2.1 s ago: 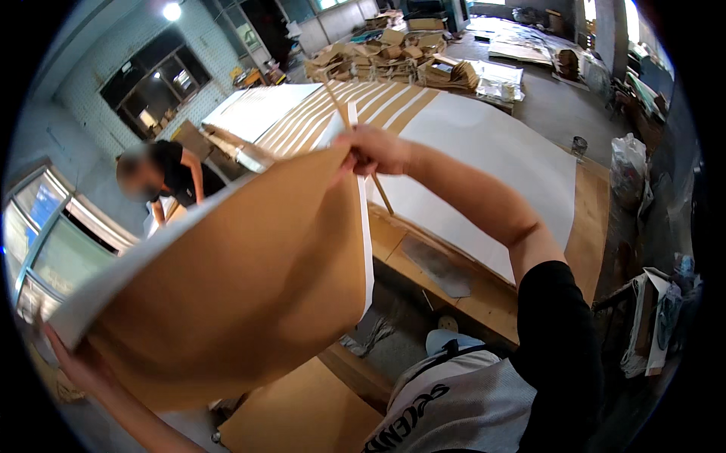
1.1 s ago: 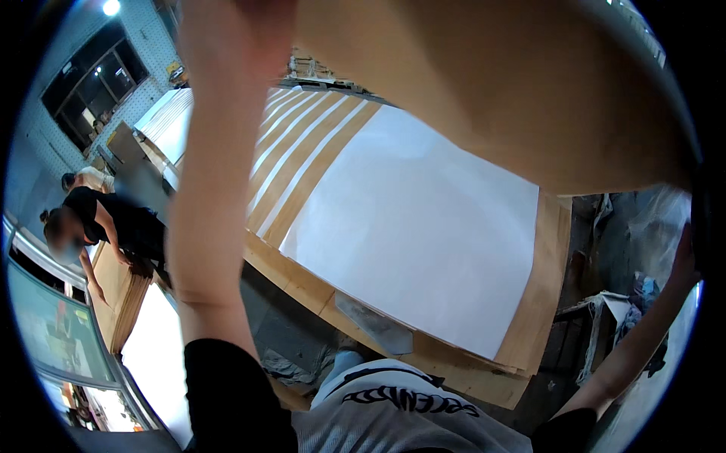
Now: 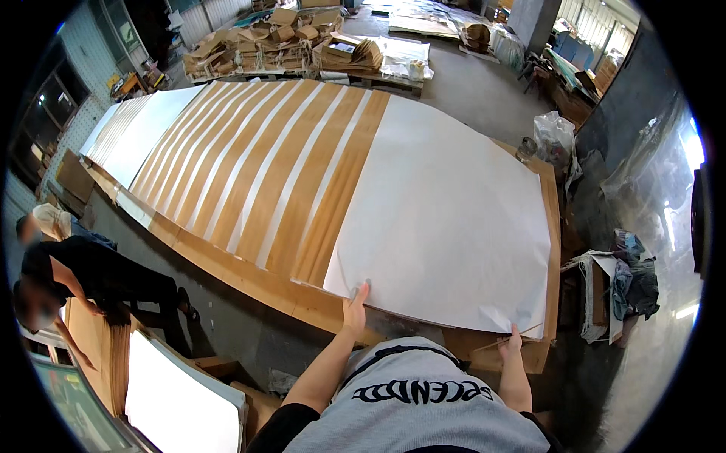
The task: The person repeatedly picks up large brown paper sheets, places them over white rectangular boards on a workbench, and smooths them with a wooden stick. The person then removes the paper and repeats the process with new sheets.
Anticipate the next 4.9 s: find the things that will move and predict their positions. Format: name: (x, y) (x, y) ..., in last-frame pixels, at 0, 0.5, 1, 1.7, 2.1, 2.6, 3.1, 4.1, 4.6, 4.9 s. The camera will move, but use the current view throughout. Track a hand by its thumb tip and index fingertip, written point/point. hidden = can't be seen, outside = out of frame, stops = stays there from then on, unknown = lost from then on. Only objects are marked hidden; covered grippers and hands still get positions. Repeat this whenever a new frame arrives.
thin wooden stick: (507, 337) (514, 336) (514, 335) (518, 333) (515, 336) (518, 331) (512, 338) (479, 301) (485, 320) (519, 325)
large white paper sheet: (442, 215) (425, 233) (422, 235) (434, 230) (430, 245) (466, 248) (479, 251) (444, 238) (438, 247) (504, 230)
bunch of brown paper sheets: (425, 323) (392, 320) (392, 323) (327, 273) (322, 280) (373, 267) (391, 271) (360, 238) stops
left hand: (366, 285)/(363, 279) (320, 281)/(325, 288) (322, 279)/(325, 286) (321, 281)/(322, 266) (317, 283)/(320, 275) (310, 281)/(314, 274) (310, 280)/(314, 273) (337, 279)/(329, 278) (414, 259)/(418, 258) (431, 224)/(433, 227)
right hand: (515, 324)/(509, 322) (521, 321)/(515, 322) (522, 319)/(515, 318) (519, 321)/(513, 320) (520, 322)/(514, 321) (519, 319)/(512, 320) (516, 325)/(506, 328) (473, 302)/(472, 303) (473, 329)/(486, 306) (509, 332)/(518, 321)

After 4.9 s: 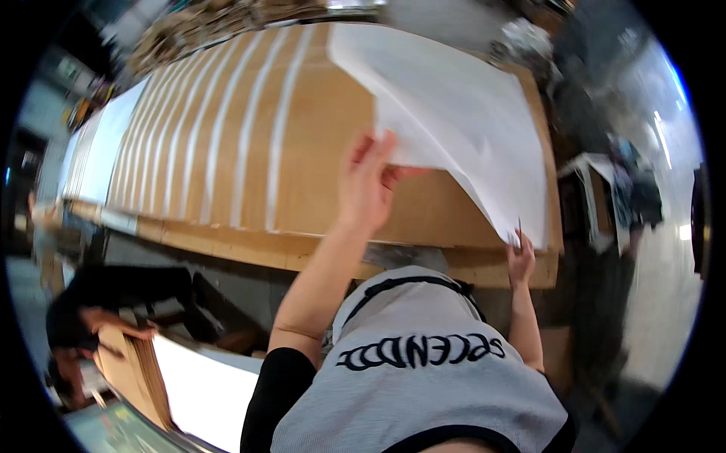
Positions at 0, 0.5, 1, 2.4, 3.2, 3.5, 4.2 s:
thin wooden stick: (521, 236) (538, 240) (441, 211) (335, 417) (372, 305) (386, 260) (462, 242)
large white paper sheet: (459, 119) (521, 158) (229, 291) outside outside stops
left hand: (382, 136)/(386, 139) (171, 103)/(198, 76) outside (512, 378)/(509, 375) (421, 441)/(419, 444) (351, 397)/(344, 398) (357, 243)/(355, 234)
right hand: (512, 245)/(519, 231) (534, 250)/(536, 232) (448, 201)/(423, 188) (341, 424)/(339, 426) (364, 318)/(360, 315) (372, 272)/(366, 269) (456, 247)/(449, 257)

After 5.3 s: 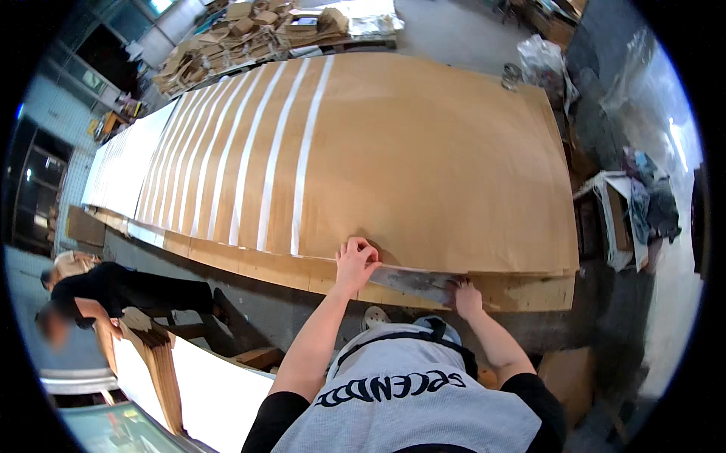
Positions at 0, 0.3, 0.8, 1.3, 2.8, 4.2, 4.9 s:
thin wooden stick: (474, 300) (477, 292) hidden hidden (329, 421) (301, 400) (293, 400)
large white paper sheet: outside outside outside outside outside (409, 445) outside
left hand: (376, 266)/(372, 261) (376, 267)/(372, 262) (380, 266)/(376, 260) (379, 290)/(377, 286) (487, 392)/(486, 406) (497, 398)/(500, 390) (504, 397)/(505, 393)
right hand: (450, 304)/(456, 288) (447, 299)/(453, 271) (451, 304)/(454, 287) (464, 285)/(467, 277) (335, 418)/(327, 416) (306, 395)/(302, 393) (298, 397)/(293, 391)

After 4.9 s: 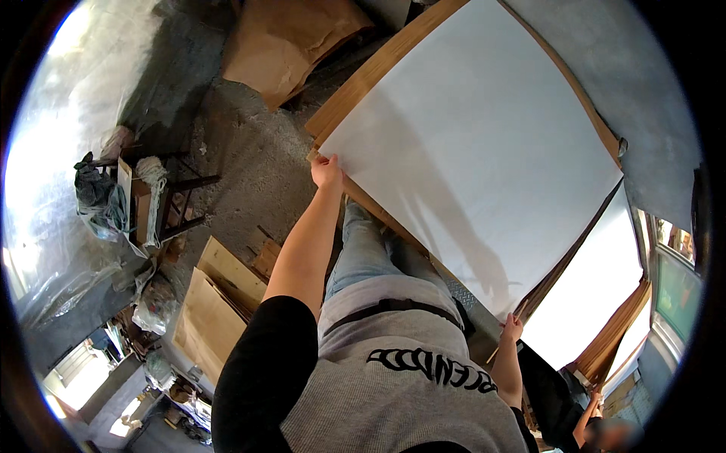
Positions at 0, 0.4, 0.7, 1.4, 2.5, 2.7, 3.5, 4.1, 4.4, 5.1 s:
thin wooden stick: (518, 311) (479, 310) (486, 301) (451, 251) (430, 92) (469, 126) (434, 98) (447, 107) (439, 95) (443, 110)
large white paper sheet: (476, 159) (478, 154) (479, 145) (487, 137) (517, 168) stops
left hand: (335, 155)/(331, 160) (331, 155)/(329, 159) (333, 149)/(335, 154) (328, 154)/(329, 160) (344, 111)/(348, 119) (345, 108)/(350, 117) (347, 117)/(352, 124) (349, 114)/(352, 120) (349, 113)/(352, 119) (348, 111)/(345, 125)
right hand: (511, 314)/(509, 318) (484, 306)/(476, 307) (487, 293)/(474, 289) (448, 248)/(449, 252) (425, 87)/(415, 74) (459, 110)/(448, 99) (426, 91)/(415, 76) (440, 100)/(428, 81) (433, 87)/(421, 68) (432, 98)/(423, 85)

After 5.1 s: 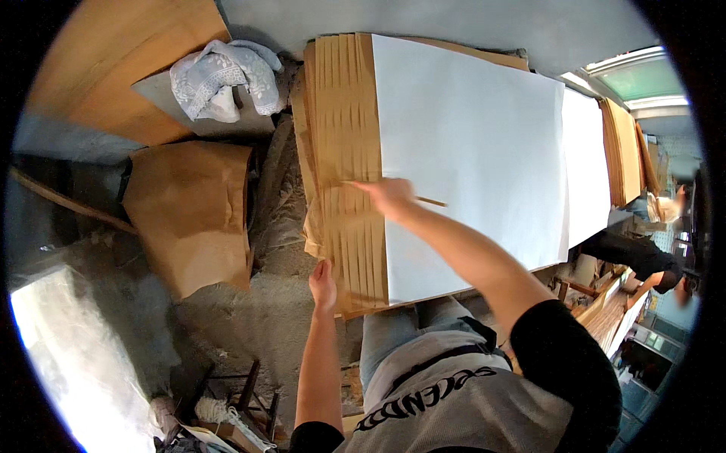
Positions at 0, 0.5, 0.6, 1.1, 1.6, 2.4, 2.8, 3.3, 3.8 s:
thin wooden stick: (395, 193) (382, 198) (417, 204) (429, 207) (441, 242) (429, 247) (431, 243) (440, 246) (450, 249)
bunch of brown paper sheets: (357, 164) (357, 164) (357, 164) (357, 164) (357, 164) (363, 172) (369, 167) (370, 166) (371, 173)
left hand: (324, 259)/(332, 270) (327, 260)/(332, 269) (326, 261)/(331, 270) (325, 260)/(330, 269) (387, 256)/(379, 250) (388, 247)/(381, 243) (390, 241)/(380, 245) (388, 236)/(381, 237) (381, 238)/(374, 235)
right hand: (378, 192)/(360, 186) (373, 200)/(352, 193) (400, 202)/(379, 195) (409, 203)/(393, 196) (442, 243)/(442, 244) (432, 251)/(432, 248) (435, 249)/(435, 246) unknown

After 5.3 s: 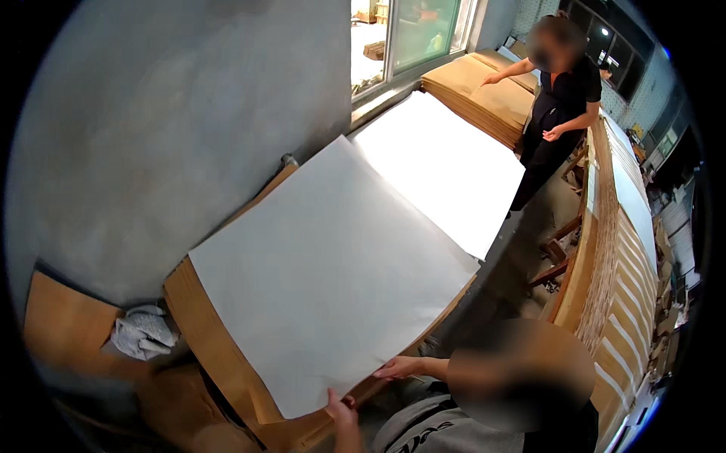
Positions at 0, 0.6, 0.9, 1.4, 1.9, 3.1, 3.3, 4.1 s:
thin wooden stick: hidden (443, 316) (446, 335) (423, 324) (425, 330) (462, 283) (460, 286) (434, 313)
large white paper sheet: (329, 272) (337, 265) (319, 297) (307, 313) (315, 317) (322, 307) (320, 304) (294, 306)
bunch of brown paper sheets: (227, 345) (239, 349) (264, 379) (217, 370) (224, 376) (219, 371) (221, 368) (220, 376)
left hand: (332, 388)/(339, 387) (324, 386)/(333, 388) (341, 413)/(346, 413) (315, 409)/(324, 407) (316, 397)/(323, 396) (314, 401)/(319, 400) (315, 399)/(321, 399) (324, 396)/(334, 397)
right hand: (380, 376)/(384, 382) (423, 309)/(429, 318) (434, 335)/(438, 338) (406, 319)/(413, 327) (411, 323)/(413, 330) (456, 266)/(458, 268) (455, 265)/(457, 269) (418, 307)/(426, 314)

